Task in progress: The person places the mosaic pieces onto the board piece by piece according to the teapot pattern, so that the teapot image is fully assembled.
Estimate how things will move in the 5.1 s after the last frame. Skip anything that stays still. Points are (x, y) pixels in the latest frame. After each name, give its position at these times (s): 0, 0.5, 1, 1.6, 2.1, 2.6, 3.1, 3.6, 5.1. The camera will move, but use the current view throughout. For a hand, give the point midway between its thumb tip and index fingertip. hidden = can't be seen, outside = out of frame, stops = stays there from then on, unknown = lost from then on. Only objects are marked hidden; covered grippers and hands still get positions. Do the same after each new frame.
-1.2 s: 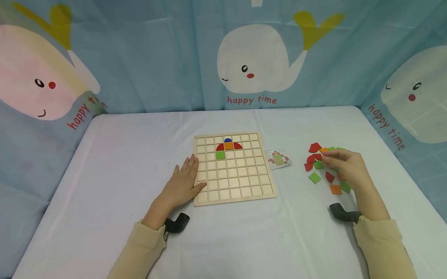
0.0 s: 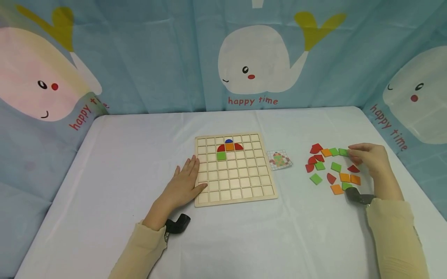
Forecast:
green square mosaic tile: (343, 153) (343, 152) (344, 152) (347, 149) (339, 141) (324, 138) (308, 134) (289, 130) (242, 142)
right hand: (347, 149) (345, 151) (343, 152) (348, 147) (341, 139) (327, 135) (309, 132) (290, 127) (241, 139)

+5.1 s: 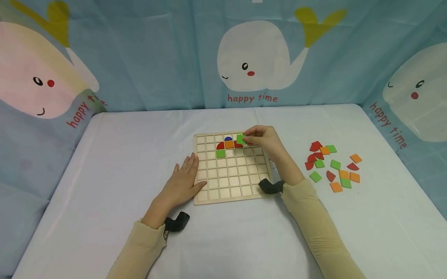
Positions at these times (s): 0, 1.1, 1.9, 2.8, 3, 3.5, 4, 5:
green square mosaic tile: (241, 139) (232, 153) stops
right hand: (240, 136) (229, 149) (230, 150) (229, 151) (229, 151) (230, 148) (240, 139) (271, 138)

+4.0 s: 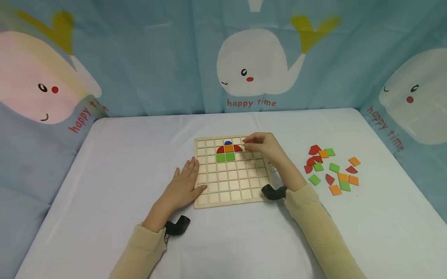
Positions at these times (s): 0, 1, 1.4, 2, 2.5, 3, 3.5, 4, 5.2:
right hand: (240, 143) (270, 141) (281, 143) (295, 142) (313, 140) (332, 140) (333, 148) (332, 149) (328, 151)

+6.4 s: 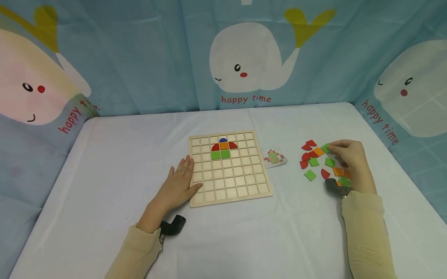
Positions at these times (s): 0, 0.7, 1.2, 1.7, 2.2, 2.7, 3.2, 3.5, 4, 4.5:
green square mosaic tile: (326, 149) (326, 140) (320, 135) (312, 135) (302, 137) (288, 135) (280, 136) (274, 136) (266, 135) (258, 137)
right hand: (327, 145) (326, 138) (322, 133) (314, 135) (303, 135) (289, 134) (280, 135) (275, 135) (267, 135) (259, 136)

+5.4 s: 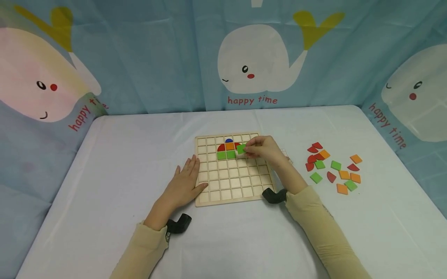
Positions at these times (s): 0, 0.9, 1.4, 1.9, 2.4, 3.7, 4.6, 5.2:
right hand: (242, 148) (240, 152) (239, 152) (239, 152) (239, 153) (275, 144) (306, 143) (322, 143)

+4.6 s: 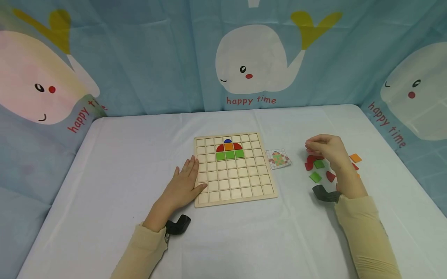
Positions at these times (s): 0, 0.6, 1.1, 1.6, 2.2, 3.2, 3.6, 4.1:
right hand: (305, 142) (321, 142) (321, 141) (317, 154) (309, 157) (307, 159) (309, 160) (312, 150)

